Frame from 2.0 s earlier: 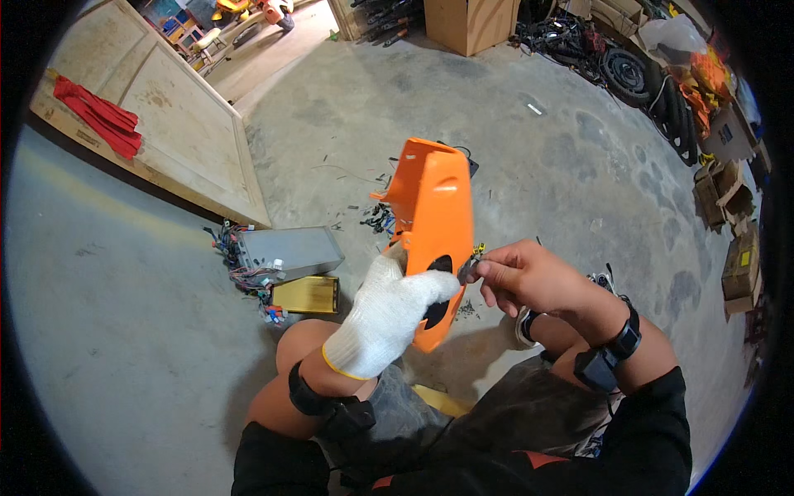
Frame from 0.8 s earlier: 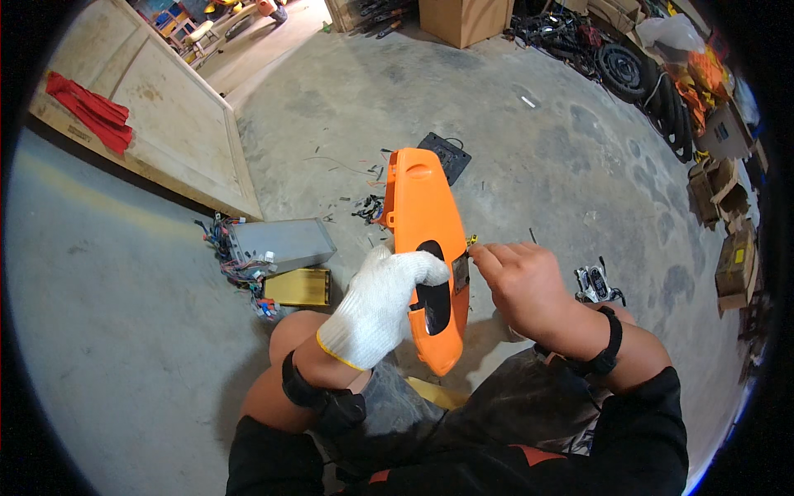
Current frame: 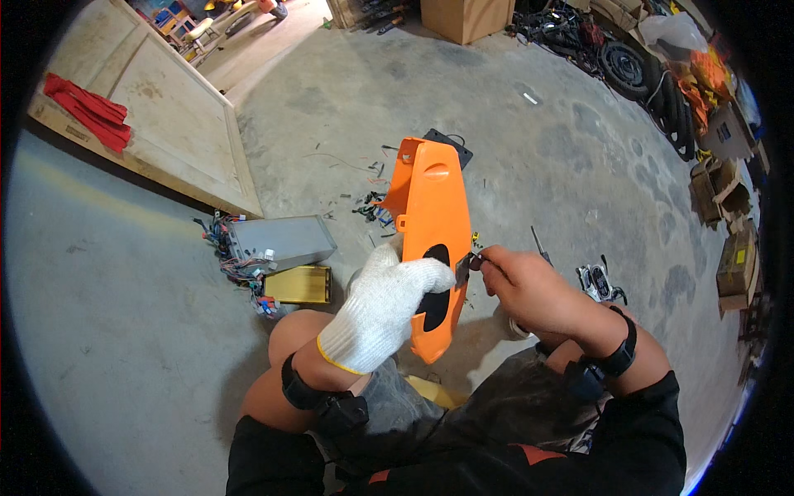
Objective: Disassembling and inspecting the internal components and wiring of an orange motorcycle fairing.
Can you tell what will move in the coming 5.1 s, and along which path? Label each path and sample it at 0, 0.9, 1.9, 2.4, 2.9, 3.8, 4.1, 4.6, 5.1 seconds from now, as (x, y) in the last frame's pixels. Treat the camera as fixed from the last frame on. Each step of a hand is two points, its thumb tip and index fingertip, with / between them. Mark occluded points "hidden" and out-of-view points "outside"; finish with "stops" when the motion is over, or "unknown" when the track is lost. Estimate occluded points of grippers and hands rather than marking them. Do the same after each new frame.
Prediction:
orange motorcycle fairing: (433, 242) (434, 239) (435, 268) (411, 219) (399, 220) (427, 262) (417, 261) (418, 259) (418, 274)
left hand: (446, 274)/(451, 262) (446, 293)/(449, 270) (422, 276)/(434, 257) (392, 265)/(395, 262) (372, 254)/(379, 251) (405, 265)/(405, 256) (394, 264)/(395, 255) (405, 267)/(406, 258) (399, 276)/(401, 264)
right hand: (485, 269)/(487, 269) (488, 265)/(490, 266) (441, 266)/(454, 266) (418, 277)/(424, 267) (421, 262)/(427, 250) (443, 274)/(444, 267) (437, 281)/(438, 272) (427, 276)/(433, 263) (424, 263)/(434, 252)

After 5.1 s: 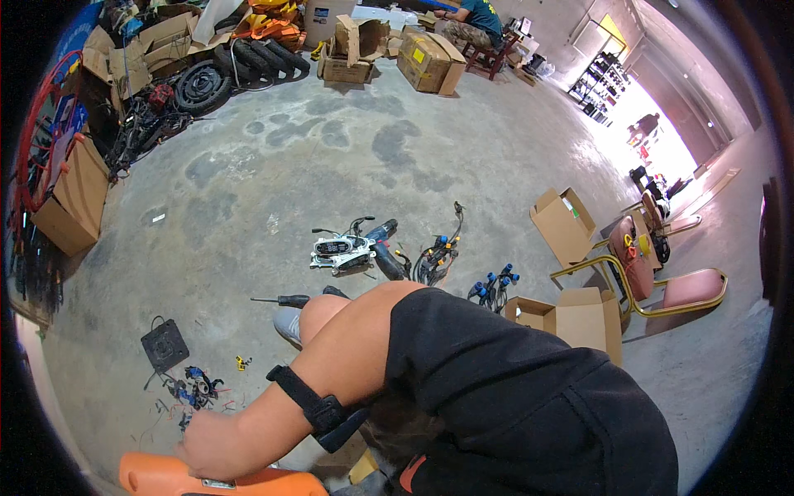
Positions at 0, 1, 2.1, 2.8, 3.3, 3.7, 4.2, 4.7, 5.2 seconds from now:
orange motorcycle fairing: (208, 484) (210, 495) (176, 473) (186, 470) (186, 470) (190, 466) (194, 466) (190, 470) (162, 471)
left hand: outside/(202, 487) outside/(199, 479) (204, 491)/(191, 465) (213, 493)/(203, 463) (215, 494)/(204, 463) (243, 495)/(221, 484) (246, 495)/(224, 479) (222, 490)/(210, 469) (171, 476)/(172, 465)
right hand: (213, 463)/(207, 450) (224, 461)/(213, 451) (204, 436)/(220, 427) (214, 435)/(222, 420) (213, 440)/(214, 430) (218, 437)/(216, 429) (222, 440)/(217, 431) (221, 444)/(217, 429) (212, 361)/(225, 349)

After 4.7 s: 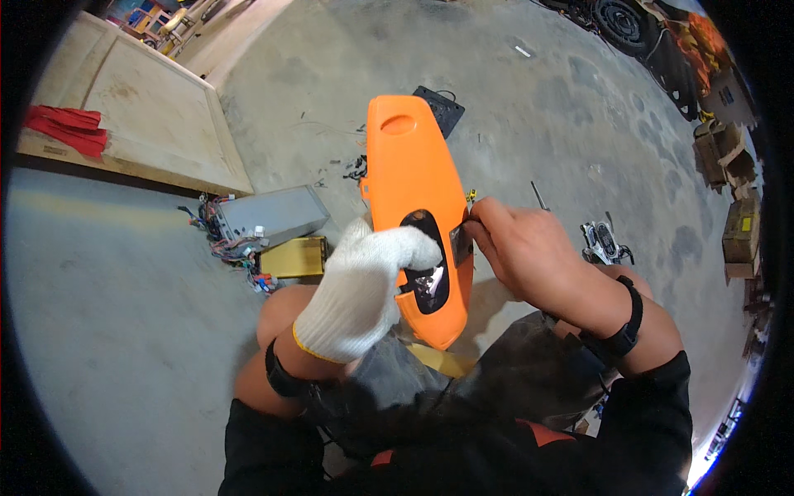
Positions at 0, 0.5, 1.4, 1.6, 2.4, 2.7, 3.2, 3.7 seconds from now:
orange motorcycle fairing: (419, 211) (382, 172) (281, 202) (330, 175) (359, 165) (372, 156) (374, 172) (365, 168)
small metal hex key: (469, 218) hidden hidden hidden (512, 193) (499, 198) (503, 206) (495, 217)
left hand: (424, 263)/(439, 236) (396, 189)/(399, 182) (296, 221)/(311, 192) (328, 186)/(353, 157) (383, 244)/(386, 191) (399, 210)/(407, 180) (395, 279)/(410, 230) (432, 287)/(440, 249)
right hand: (472, 237)/(484, 225) (500, 176)/(510, 183) (476, 196)/(482, 205) (510, 130)/(504, 127) (514, 204)/(505, 180) (507, 219)/(510, 187) (515, 222)/(517, 207) (502, 207)/(494, 219)

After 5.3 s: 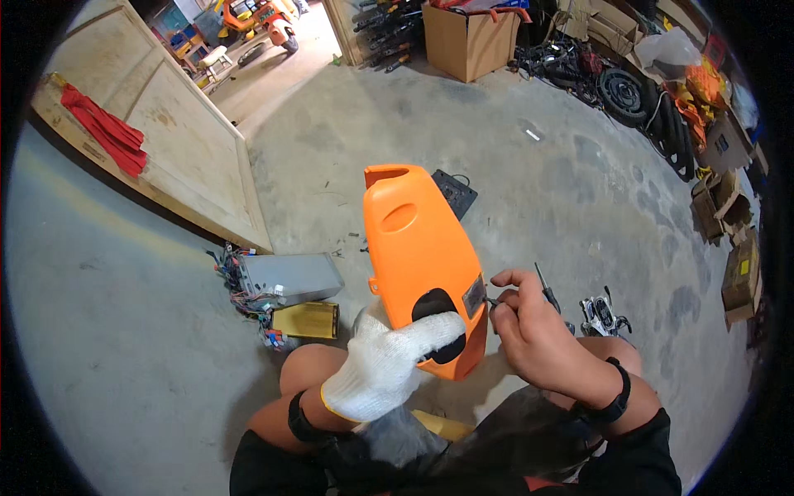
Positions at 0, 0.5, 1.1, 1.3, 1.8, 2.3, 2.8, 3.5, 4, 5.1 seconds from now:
orange motorcycle fairing: (424, 263) (426, 256) (439, 256) (436, 270) (436, 327) (414, 270) (468, 267) (468, 231) (474, 226) (488, 211)
small metal hex key: (495, 303) (498, 294) (498, 296) (493, 316) (523, 288) (555, 256) (584, 222) (585, 223) (580, 213) (609, 359)
left hand: (456, 314)/(460, 289) (457, 320)/(461, 293) (469, 329)/(471, 303) (456, 321)/(461, 296) (436, 355)/(449, 340) (439, 305)/(442, 287) (450, 333)/(487, 301) (475, 287)/(496, 269) (462, 272)/(480, 248) (417, 236)/(473, 226)
right hand: (500, 310)/(504, 284) (504, 287)/(502, 324) (501, 298)/(515, 324) (491, 320)/(518, 330) (474, 381)/(502, 371) (492, 311)/(507, 320) (589, 217)/(569, 247) (597, 205)/(576, 241) (593, 199)/(572, 235) (579, 353)/(571, 364)

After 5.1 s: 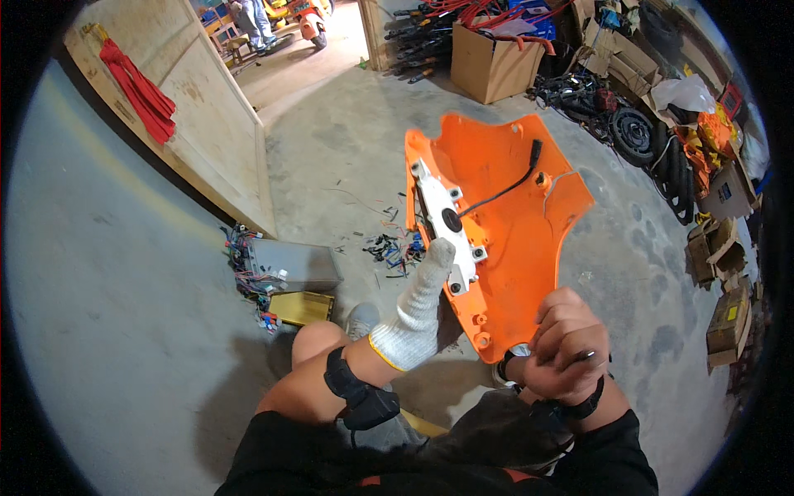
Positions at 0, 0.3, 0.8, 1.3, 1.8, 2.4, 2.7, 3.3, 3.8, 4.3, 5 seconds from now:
orange motorcycle fairing: (496, 223) (467, 193) (499, 290) (493, 312) (489, 314) (485, 314) (478, 320) (477, 330) (475, 328) (465, 331) (405, 361)
small metal hex key: (583, 356) (530, 294) (535, 249) (515, 261) (521, 269) (516, 265) (507, 272) (501, 287) (505, 281) (494, 285) (468, 360)
left hand: (436, 235)/(480, 237) (450, 259)/(446, 239) (467, 335)/(466, 283) (436, 333)/(455, 296) (445, 317)/(452, 279) (444, 315)/(451, 280) (440, 319)/(446, 293) (438, 324)/(446, 298) (440, 321)/(444, 294) (430, 322)/(439, 292) (421, 335)/(434, 329)
right hand: (558, 346)/(550, 360) (517, 296)/(514, 301) (539, 258)/(531, 247) (524, 265)/(528, 259) (529, 272)/(535, 264) (526, 270)/(531, 263) (518, 277)/(521, 270) (509, 283)/(523, 285) (508, 264)/(516, 289) (498, 278)/(513, 297) (479, 370)/(487, 365)

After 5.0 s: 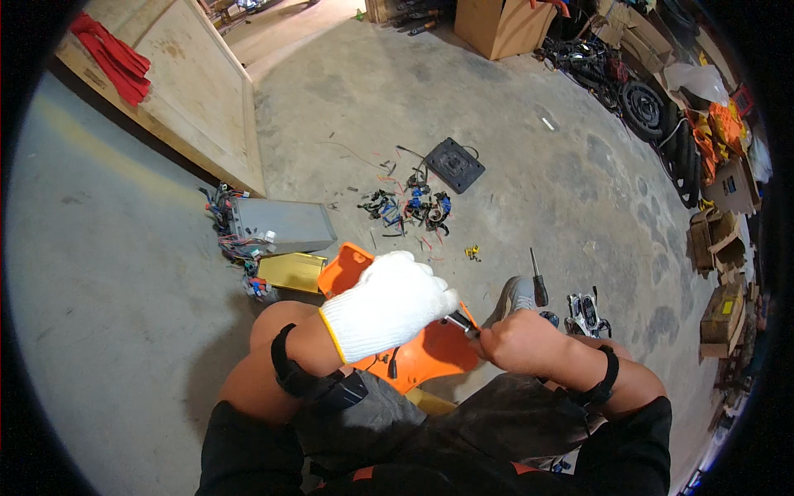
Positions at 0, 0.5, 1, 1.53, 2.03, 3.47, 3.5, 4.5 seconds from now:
orange motorcycle fairing: (407, 337) (452, 308) (469, 304) (423, 331) (457, 302) (438, 321) stops
small metal hex key: (475, 334) (492, 265) (507, 254) (477, 310) (499, 246) (483, 270) (483, 270) (494, 270)
left hand: (425, 308)/(440, 300) (434, 279)/(454, 255) (447, 278)/(459, 254) (425, 296)/(443, 285) (435, 271)/(445, 254) (422, 283)/(428, 276) (421, 283)/(426, 278) (424, 284)/(438, 270)
right hand: (487, 345)/(496, 340) (502, 266)/(519, 279) (513, 248)/(528, 266) (490, 325)/(493, 319) (506, 240)/(505, 266) (498, 279)/(511, 282) (498, 277)/(512, 280) (496, 278)/(510, 274)

